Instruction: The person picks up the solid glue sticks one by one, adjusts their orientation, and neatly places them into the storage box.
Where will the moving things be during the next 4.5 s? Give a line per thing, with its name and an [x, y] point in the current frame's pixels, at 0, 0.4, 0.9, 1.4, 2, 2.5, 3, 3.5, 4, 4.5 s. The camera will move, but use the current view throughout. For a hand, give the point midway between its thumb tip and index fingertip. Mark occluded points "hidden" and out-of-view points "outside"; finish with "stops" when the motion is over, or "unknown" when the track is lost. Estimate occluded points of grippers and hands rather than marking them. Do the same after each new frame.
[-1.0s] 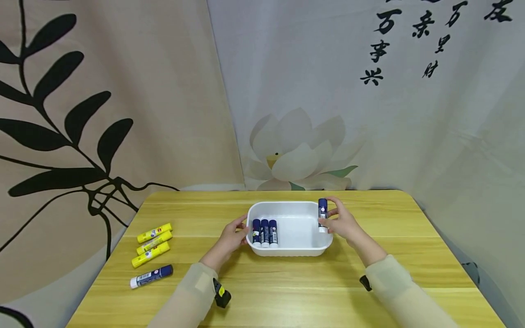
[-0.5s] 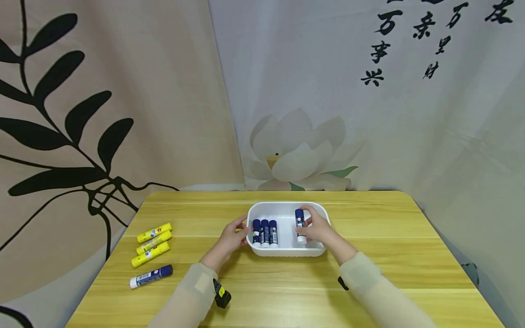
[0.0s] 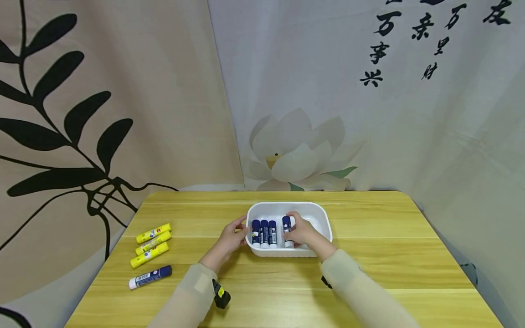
blue glue stick: [151, 277] [151, 277] [151, 277] [151, 277] [151, 277] [151, 277] [152, 278] [154, 275] [178, 251] [208, 238]
left hand: [244, 222] [244, 222] [244, 222] [243, 222] [237, 220] [197, 237] [162, 272] [156, 272] [178, 247] [204, 232]
right hand: [279, 225] [275, 228] [277, 227] [308, 206] [323, 220] stops

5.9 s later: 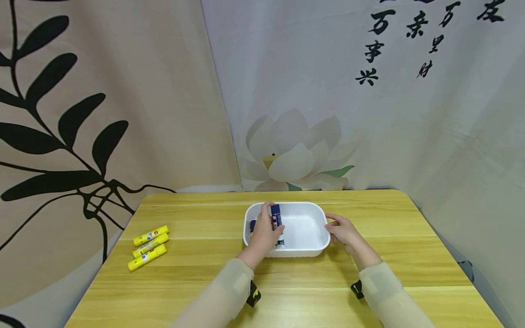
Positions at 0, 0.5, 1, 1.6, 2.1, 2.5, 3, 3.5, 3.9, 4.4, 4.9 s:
blue glue stick: [277, 221] [292, 232] [289, 234] stops
yellow glue stick: [148, 258] [148, 258] [148, 258] [148, 258] [148, 258] [148, 258] [148, 258] [148, 258] [156, 257] [165, 252] [182, 241]
left hand: [274, 213] [289, 226] [286, 231] [288, 223] [267, 212] [233, 216] [183, 233] [153, 253] [154, 255] [166, 246] [182, 236]

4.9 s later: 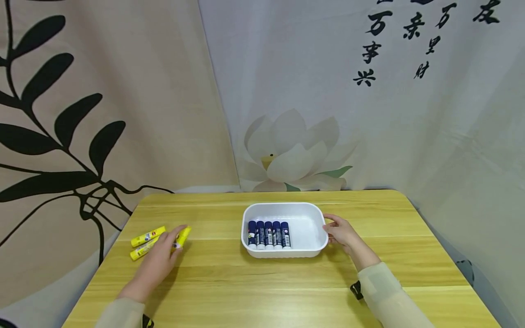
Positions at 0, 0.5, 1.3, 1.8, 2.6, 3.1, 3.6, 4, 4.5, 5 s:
yellow glue stick: [180, 241] [210, 225] [252, 213] [270, 214] [295, 230] [296, 235] stops
left hand: [180, 237] [207, 221] [250, 209] [270, 211] [291, 222] [293, 232] [293, 230] [287, 221] [259, 215] [224, 217]

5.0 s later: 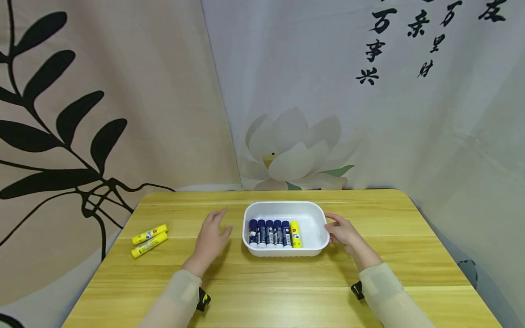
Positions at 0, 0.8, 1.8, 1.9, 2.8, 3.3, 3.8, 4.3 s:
yellow glue stick: [149, 245] [149, 245] [153, 245] [153, 245] [164, 241] [173, 233] [192, 226] [210, 222]
left hand: [226, 216] [161, 233] [151, 242] [151, 242] [163, 234] [170, 227] [190, 220] [207, 217]

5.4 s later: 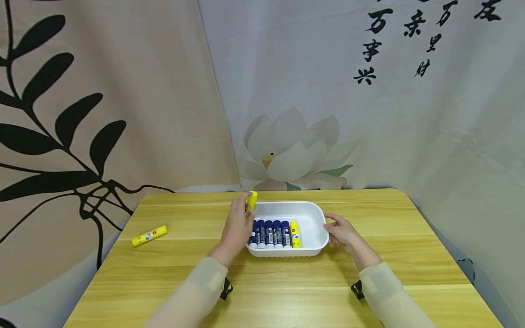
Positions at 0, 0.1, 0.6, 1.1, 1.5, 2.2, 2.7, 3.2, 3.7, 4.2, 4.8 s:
yellow glue stick: [251, 207] [256, 207] [280, 213] [306, 229] [308, 231] [305, 234] stops
left hand: [248, 203] [254, 203] [276, 208] [302, 223] [304, 226] [300, 232] [293, 224] [262, 213] [220, 218] [184, 223] [157, 228]

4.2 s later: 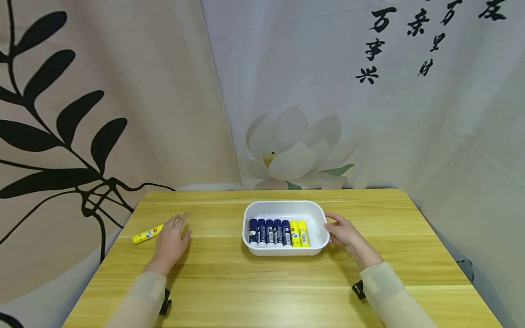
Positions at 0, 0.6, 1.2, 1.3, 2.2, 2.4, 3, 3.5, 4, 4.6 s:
yellow glue stick: [150, 233] [150, 233] [157, 234] [157, 233] [191, 215] [197, 213] [224, 208] [252, 205] [278, 210] [308, 220]
left hand: [185, 222] [158, 227] [150, 230] [151, 229] [188, 210] [195, 210] [220, 204] [248, 201] [275, 206] [304, 215]

